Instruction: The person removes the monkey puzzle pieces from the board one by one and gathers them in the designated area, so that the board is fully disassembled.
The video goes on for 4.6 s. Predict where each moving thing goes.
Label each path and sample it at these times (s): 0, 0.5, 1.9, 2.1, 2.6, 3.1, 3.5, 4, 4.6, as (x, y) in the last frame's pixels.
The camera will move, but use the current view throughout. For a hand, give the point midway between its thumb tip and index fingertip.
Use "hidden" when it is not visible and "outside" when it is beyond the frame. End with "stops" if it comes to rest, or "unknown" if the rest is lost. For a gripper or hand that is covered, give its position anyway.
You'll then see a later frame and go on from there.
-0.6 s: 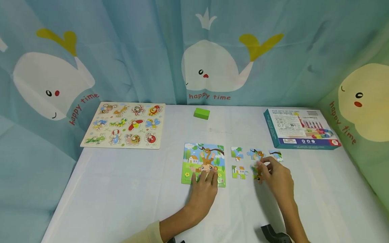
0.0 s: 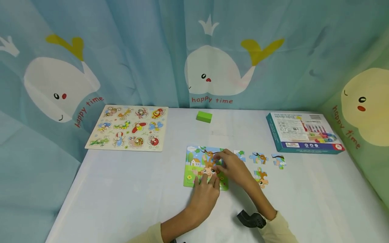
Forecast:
monkey eye and bush puzzle piece: (218, 169) (218, 168) (216, 167) (222, 158) (243, 156) (277, 172) (281, 179) stops
right hand: (221, 164) (222, 167) (227, 164) (232, 156) (253, 153) (290, 168) (295, 177) stops

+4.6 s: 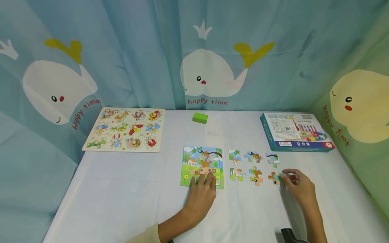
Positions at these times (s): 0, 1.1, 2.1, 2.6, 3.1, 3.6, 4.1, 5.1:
green corner puzzle piece with flowers: (187, 178) (187, 178) (187, 178) (188, 178) (189, 178) (189, 173) (198, 162) (239, 195)
left hand: (220, 183) (227, 192) stops
right hand: (291, 174) (205, 161) (199, 167) (197, 169) (197, 171) (197, 166) (206, 155) (249, 189)

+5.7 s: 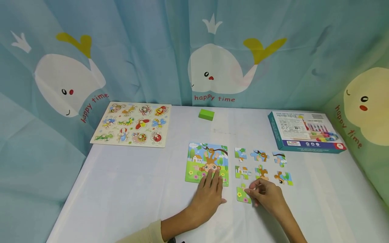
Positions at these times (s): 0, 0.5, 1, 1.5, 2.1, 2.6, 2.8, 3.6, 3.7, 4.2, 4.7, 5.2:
green edge puzzle piece with monkey chin: hidden hidden hidden (206, 177) (206, 177) (206, 176) (206, 176) (206, 175) (206, 175) (207, 174) (206, 174) (216, 171)
right hand: (255, 190) (256, 190) (253, 180) (220, 173) (218, 176) (217, 176) (217, 175) (217, 175) (217, 175) (217, 173) (218, 172) (229, 166)

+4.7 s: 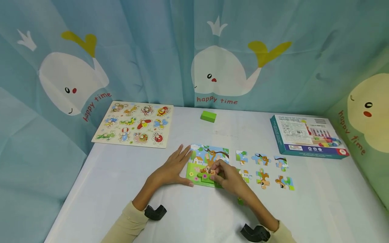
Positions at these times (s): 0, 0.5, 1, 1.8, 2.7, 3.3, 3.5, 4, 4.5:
green edge puzzle piece with monkey chin: (207, 176) (216, 173) (255, 188) (266, 201) (266, 201) (271, 202) stops
right hand: (218, 175) (230, 169) (269, 182) (280, 198) (278, 194) (228, 177) (225, 177) (226, 176) (229, 172)

